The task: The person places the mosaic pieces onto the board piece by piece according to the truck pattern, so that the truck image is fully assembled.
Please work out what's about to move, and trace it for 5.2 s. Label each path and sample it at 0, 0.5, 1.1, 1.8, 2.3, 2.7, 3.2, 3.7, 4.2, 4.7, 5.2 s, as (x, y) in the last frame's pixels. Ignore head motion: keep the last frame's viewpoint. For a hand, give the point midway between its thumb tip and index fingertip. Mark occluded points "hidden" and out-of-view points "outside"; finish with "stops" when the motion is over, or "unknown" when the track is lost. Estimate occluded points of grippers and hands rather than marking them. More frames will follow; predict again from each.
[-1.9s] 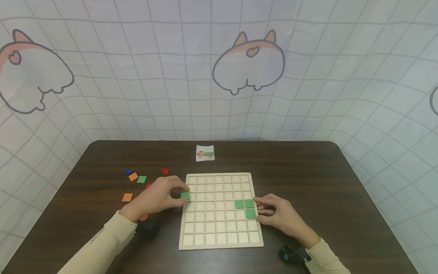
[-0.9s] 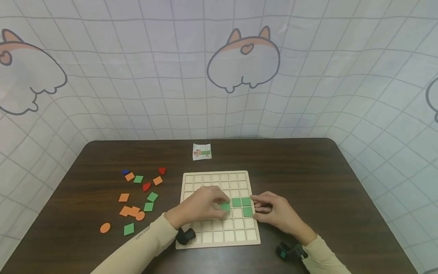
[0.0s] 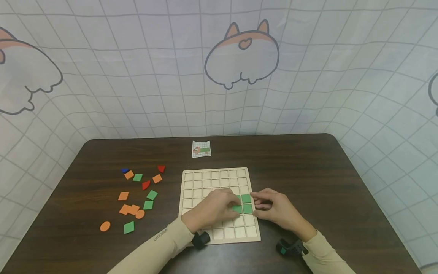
green square tile: (138, 177) (138, 177) (138, 177) (138, 177) (138, 177) (138, 177) (138, 178) (137, 178) (139, 178) (145, 178) (154, 176)
left hand: (239, 207) (239, 206) (213, 190) (167, 173) (150, 172) (144, 173) (143, 174) (143, 175) (145, 175) (151, 176) (159, 174)

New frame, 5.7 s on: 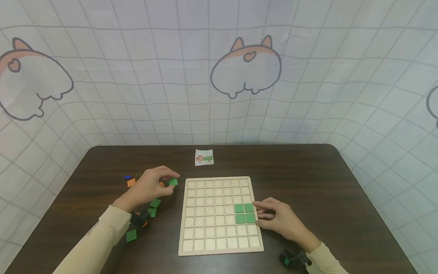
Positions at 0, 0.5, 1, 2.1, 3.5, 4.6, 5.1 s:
green square tile: (173, 183) (189, 184) (201, 187) (220, 200) (230, 208) stops
left hand: (178, 181) (193, 182) (204, 185) (222, 198) (231, 205) (222, 199) (206, 195)

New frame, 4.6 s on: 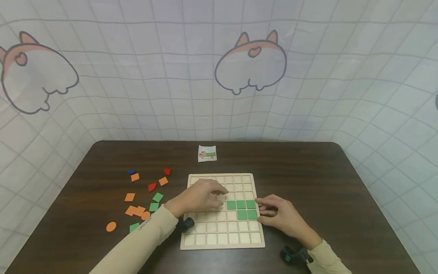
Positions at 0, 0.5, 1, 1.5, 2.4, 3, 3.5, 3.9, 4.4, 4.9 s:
left hand: (224, 195) (208, 191) (187, 187) (170, 187) (160, 195) (161, 194) (162, 194) stops

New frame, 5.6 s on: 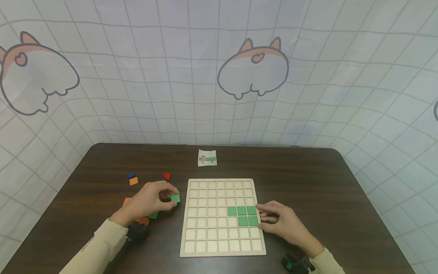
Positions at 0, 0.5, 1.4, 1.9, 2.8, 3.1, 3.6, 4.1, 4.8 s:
green square tile: (175, 198) (189, 201) (213, 209) (223, 214) (231, 220) stops
left hand: (178, 198) (192, 201) (215, 207) (224, 212) (232, 218) stops

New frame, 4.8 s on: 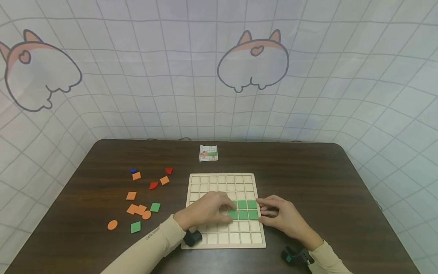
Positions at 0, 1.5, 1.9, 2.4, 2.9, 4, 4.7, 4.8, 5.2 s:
green square tile: (155, 207) (155, 207) (155, 207) (155, 206) (156, 206) (179, 201) (201, 206) (204, 207) (213, 211)
left hand: (234, 212) (179, 195) (164, 200) (160, 203) (160, 204) (183, 200) (205, 205) (208, 206) (216, 208)

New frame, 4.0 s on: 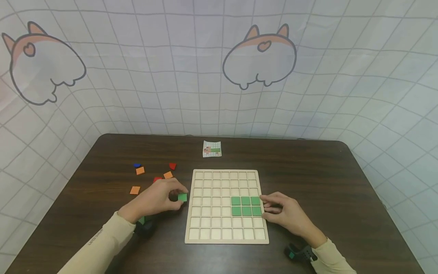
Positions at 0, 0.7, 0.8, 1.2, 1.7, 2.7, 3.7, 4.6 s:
green square tile: (182, 197) (205, 203) (208, 204) (216, 208) (223, 210) (227, 211) stops
left hand: (186, 196) (208, 202) (211, 203) (218, 205) (225, 209) (229, 208) (228, 208) (198, 196)

